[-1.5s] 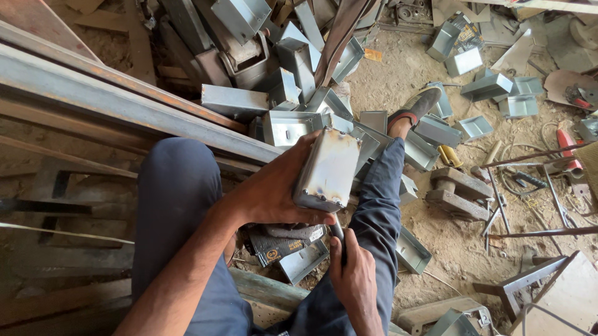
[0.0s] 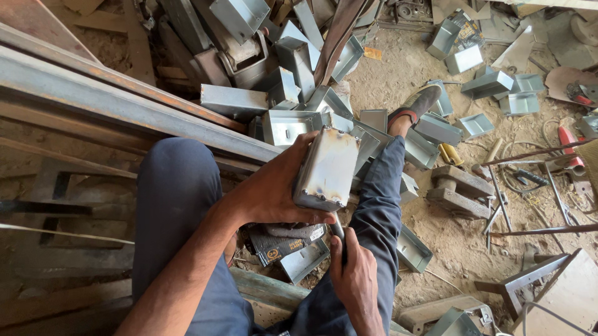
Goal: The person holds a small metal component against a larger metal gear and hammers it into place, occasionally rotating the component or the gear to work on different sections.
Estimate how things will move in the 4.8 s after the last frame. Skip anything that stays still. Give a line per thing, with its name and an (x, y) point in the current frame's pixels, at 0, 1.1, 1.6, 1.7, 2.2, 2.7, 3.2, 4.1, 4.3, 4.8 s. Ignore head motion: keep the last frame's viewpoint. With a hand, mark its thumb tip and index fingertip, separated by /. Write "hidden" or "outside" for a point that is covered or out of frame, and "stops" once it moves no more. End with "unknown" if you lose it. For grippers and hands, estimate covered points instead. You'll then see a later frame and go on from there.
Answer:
welded sheet metal box: (327, 170) (326, 169) (325, 169) (325, 169) (326, 170) (326, 159) stops
hammer with dark handle: (337, 229) (336, 227) (336, 227) (337, 227) (337, 227) (338, 223) (424, 199) (396, 158) (397, 158) (461, 133)
left hand: (332, 227)/(326, 129) (331, 227)/(324, 129) (331, 227)/(324, 129) (331, 227)/(324, 129) (331, 227)/(324, 130) (317, 189)/(317, 130) (295, 151)/(300, 133) (293, 155)/(295, 130) stops
right hand: (334, 237)/(340, 234) (333, 237)/(340, 232) (333, 237)/(339, 236) (333, 237)/(340, 234) (333, 237)/(339, 235) (340, 247)/(334, 254) (424, 239)/(441, 197) (400, 200)/(405, 144) (396, 202)/(405, 150) (465, 187)/(480, 136)

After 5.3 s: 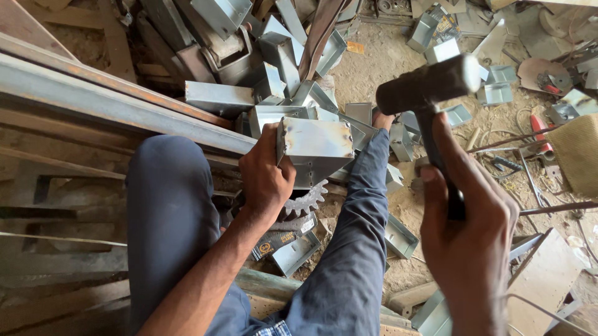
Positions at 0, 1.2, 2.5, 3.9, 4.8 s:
welded sheet metal box: (314, 150) (313, 151) (315, 152) (314, 153) (293, 168)
hammer with dark handle: (432, 121) (388, 164) (396, 153) (389, 165) (414, 173)
left hand: (281, 149)/(284, 129) (283, 148)/(281, 127) (285, 149)/(283, 129) (300, 151)/(287, 133) (300, 150)/(297, 133)
right hand: (430, 175)/(437, 126) (408, 219)/(401, 163) (412, 203)/(409, 150) (389, 209)/(410, 154) (409, 214)/(424, 173)

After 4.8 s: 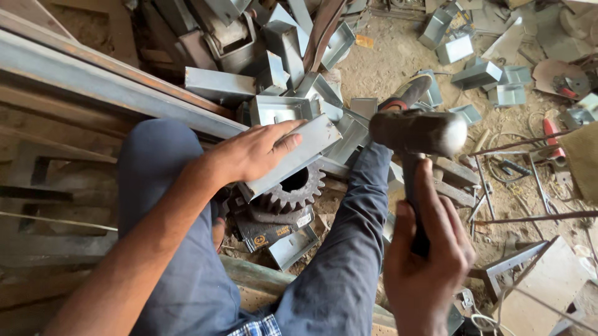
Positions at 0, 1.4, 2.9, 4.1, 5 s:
welded sheet metal box: (292, 157) (295, 155) (296, 137) (314, 136) (321, 133)
hammer with dark handle: (415, 163) (316, 193) (328, 213) (359, 201) (460, 174)
left hand: (300, 138)/(298, 121) (297, 129)/(297, 125) (305, 178)/(285, 83) (335, 183)/(308, 91) (336, 168)/(297, 97)
right hand: (407, 206)/(425, 163) (331, 241)/(327, 199) (326, 236)/(338, 214) (355, 234)/(370, 202) (446, 227)/(470, 179)

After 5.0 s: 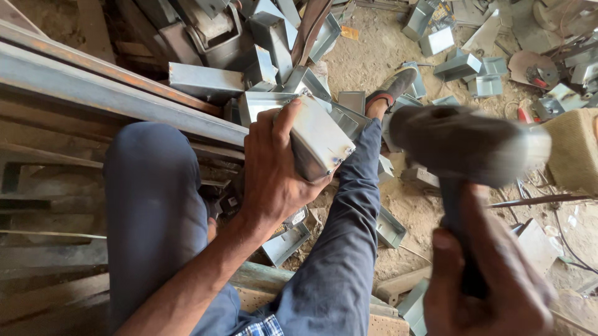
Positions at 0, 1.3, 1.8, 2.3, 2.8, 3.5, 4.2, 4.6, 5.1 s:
welded sheet metal box: (317, 138) (315, 140) (314, 140) (313, 143) (290, 173) (272, 159) stops
hammer with dark handle: (460, 182) (455, 155) (494, 159) (438, 142) (395, 207) (452, 163) (349, 167) (346, 153) (346, 160)
left hand: (331, 172)/(293, 103) (333, 166)/(289, 104) (333, 164)/(289, 103) (333, 165)/(289, 104) (325, 180)/(323, 90) (270, 148)/(282, 125) (264, 149)/(271, 141) (268, 147)/(275, 131) (267, 147)/(273, 133)
right hand: (446, 234)/(470, 188) (447, 214)/(463, 167) (463, 218)/(487, 167) (432, 202)/(456, 143) (393, 248)/(410, 204) (433, 214)/(462, 172) (363, 207)/(365, 165) (358, 189)/(362, 148) (357, 204)/(358, 157)

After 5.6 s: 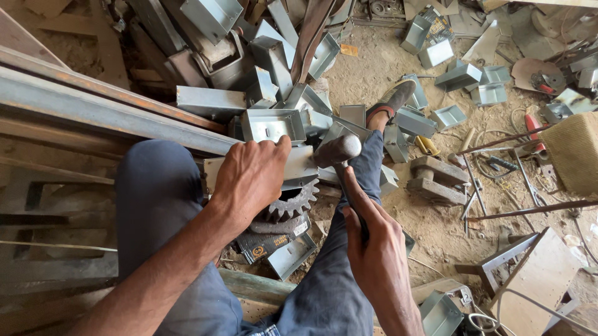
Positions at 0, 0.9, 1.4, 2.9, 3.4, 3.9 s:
welded sheet metal box: (268, 170) (266, 169) (266, 169) (256, 163) (269, 168) (268, 167)
hammer with dark handle: (341, 170) (356, 189) (340, 180) (357, 197) (387, 150) (339, 156)
left hand: (267, 161)/(273, 146) (271, 156)/(280, 135) (267, 158)/(273, 147) (272, 137)/(272, 106) (283, 143)/(282, 119) (285, 140)/(283, 116)
right hand: (348, 208)/(349, 166) (353, 230)/(355, 190) (353, 221)/(352, 181) (364, 230)/(368, 191) (376, 195)/(384, 151) (349, 203)/(348, 161)

